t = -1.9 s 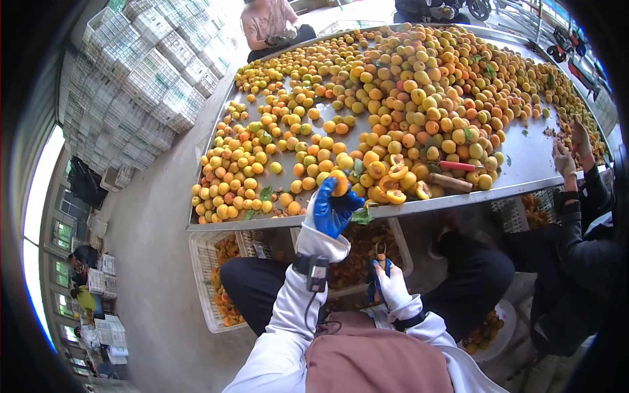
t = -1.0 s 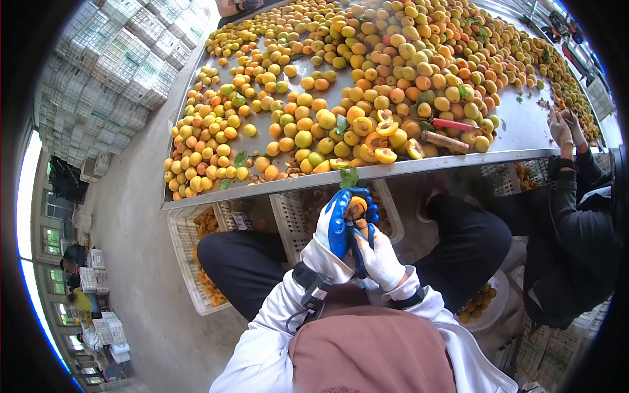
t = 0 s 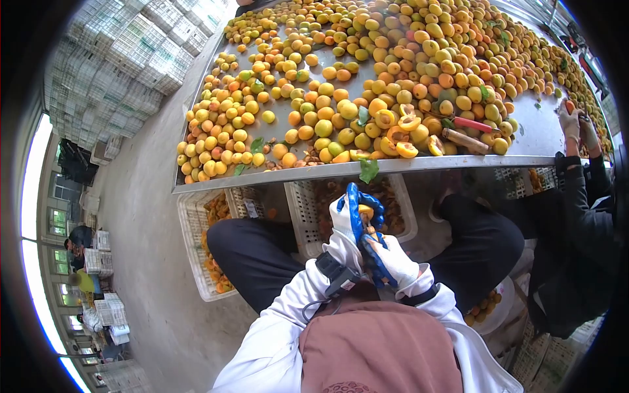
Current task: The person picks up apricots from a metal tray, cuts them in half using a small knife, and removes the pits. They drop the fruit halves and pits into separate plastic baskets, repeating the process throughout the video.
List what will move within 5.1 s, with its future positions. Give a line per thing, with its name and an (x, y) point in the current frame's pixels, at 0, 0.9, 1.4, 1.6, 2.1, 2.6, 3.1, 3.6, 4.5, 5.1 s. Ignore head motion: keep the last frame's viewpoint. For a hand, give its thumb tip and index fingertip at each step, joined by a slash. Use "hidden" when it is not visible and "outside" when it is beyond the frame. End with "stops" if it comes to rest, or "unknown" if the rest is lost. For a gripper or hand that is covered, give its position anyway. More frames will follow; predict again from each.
small wooden-handled pitting knife: (371, 232) (370, 236) (379, 226) (382, 221) (374, 225) (392, 220) (404, 216) (401, 218) (382, 231) (382, 232)
apricot half: (407, 149) (407, 149) (407, 149) (407, 149) (407, 149) (401, 146) (384, 214) (377, 217) (372, 216) (379, 218)
left hand: (352, 184)/(374, 202) (360, 184)/(378, 216) (338, 186)/(336, 188) (262, 188)/(256, 180) (330, 163)/(319, 132) (404, 150)/(397, 133) (382, 230)/(383, 198) (367, 206)/(381, 203) (364, 205)/(373, 203) (375, 203)/(381, 208)
right hand: (366, 237)/(364, 246) (372, 238)/(364, 249) (371, 227)/(373, 239) (374, 227)/(374, 236) (368, 232)/(369, 226) (385, 226)/(385, 222) (386, 219)/(382, 221) (384, 219)/(385, 216) (377, 235)/(372, 246) (384, 231)/(376, 246)

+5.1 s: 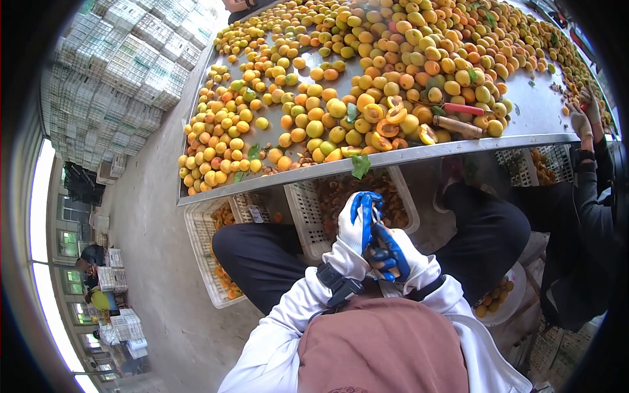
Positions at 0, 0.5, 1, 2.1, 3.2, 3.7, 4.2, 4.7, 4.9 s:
small wooden-handled pitting knife: (378, 226) (374, 234) (371, 236) (363, 240) (381, 219) (397, 211) (376, 217) stops
apricot half: (374, 212) (367, 216) (359, 220) hidden (354, 218) (382, 209) hidden hidden hidden
left hand: (369, 198)/(376, 202) (363, 201)/(374, 207) (356, 194)/(373, 212) (344, 185)/(361, 199) (322, 172)/(340, 183) (357, 191)/(359, 201) (205, 208)/(193, 197) (369, 116)/(374, 100) (362, 116)/(358, 97)
right hand: (381, 225)/(373, 241) (369, 241)/(364, 243) (370, 240)/(370, 252) (361, 254)/(358, 255) (362, 229)/(365, 221) (376, 216)/(380, 209) (367, 227)/(374, 219) stops

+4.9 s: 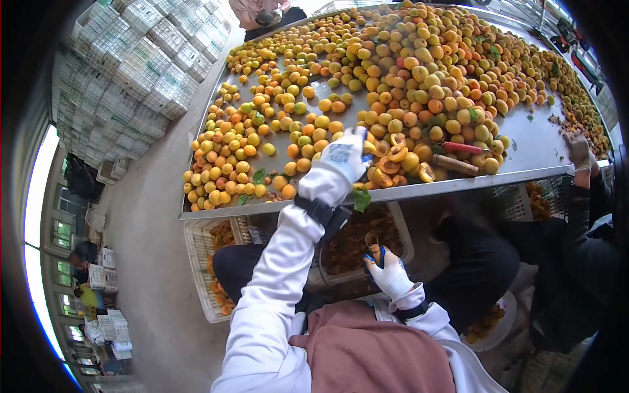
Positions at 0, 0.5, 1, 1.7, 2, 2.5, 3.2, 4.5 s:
small wooden-handled pitting knife: (374, 250) (377, 251) (360, 260) (363, 261) (361, 266) (366, 270) (377, 249) (384, 247)
apricot half: (368, 147) (326, 227) (351, 246) (351, 251) (354, 252) (357, 254) hidden hidden
apricot half: (398, 153) (398, 153) (398, 153) (398, 153) (398, 153) (398, 153) (398, 153) (332, 217)
left hand: (366, 153)/(364, 134) (327, 232)/(330, 218) (342, 234)/(354, 236) (345, 234)/(360, 246) (348, 234)/(360, 245) (353, 234)/(363, 249) (205, 224)/(202, 216) (327, 212)/(338, 203)
right hand: (367, 259)/(372, 253) (366, 261)/(366, 254) (352, 268)/(355, 263) (359, 265)/(360, 274) (353, 273)/(351, 274) (361, 279)/(348, 267) (366, 256)/(369, 258) (373, 255)/(373, 250)

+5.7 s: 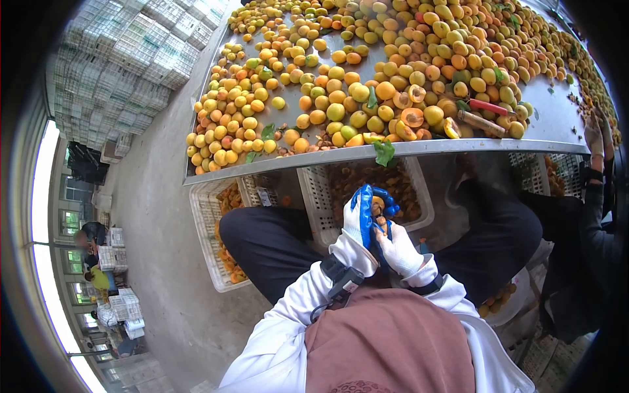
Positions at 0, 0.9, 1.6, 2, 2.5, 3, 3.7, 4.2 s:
small wooden-handled pitting knife: (381, 221) (379, 229) (393, 212) (382, 219) (386, 218) (389, 216) (376, 221) (385, 218)
apricot half: (405, 131) (405, 131) (405, 131) (405, 131) (395, 125) (382, 117) (369, 201) (380, 201)
left hand: (364, 188)/(381, 197) (371, 193)/(384, 205) (347, 187)/(345, 183) (203, 190)/(194, 182) (425, 138)/(398, 126) (387, 118)/(383, 102) (359, 188)/(368, 185) (367, 191)/(382, 192)
right hand: (375, 228)/(369, 227) (376, 233)/(374, 238) (385, 216)/(386, 226) (373, 228)/(376, 229) (381, 226)/(385, 224) (381, 224)/(385, 222) (369, 233)/(367, 230) (379, 224)/(370, 229)

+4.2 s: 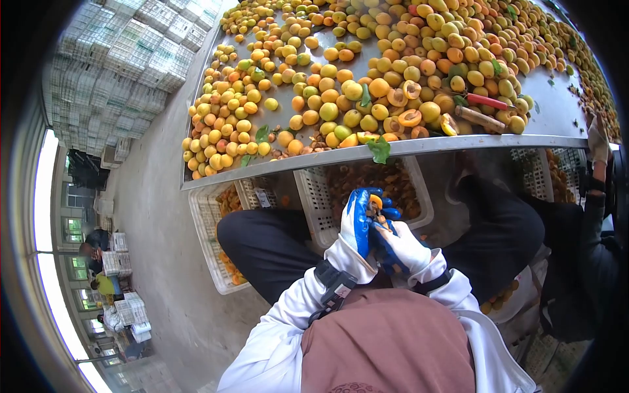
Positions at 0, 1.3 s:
apricot half: (375, 202) (380, 214)
left hand: (362, 193)/(378, 193) (372, 191)/(387, 208)

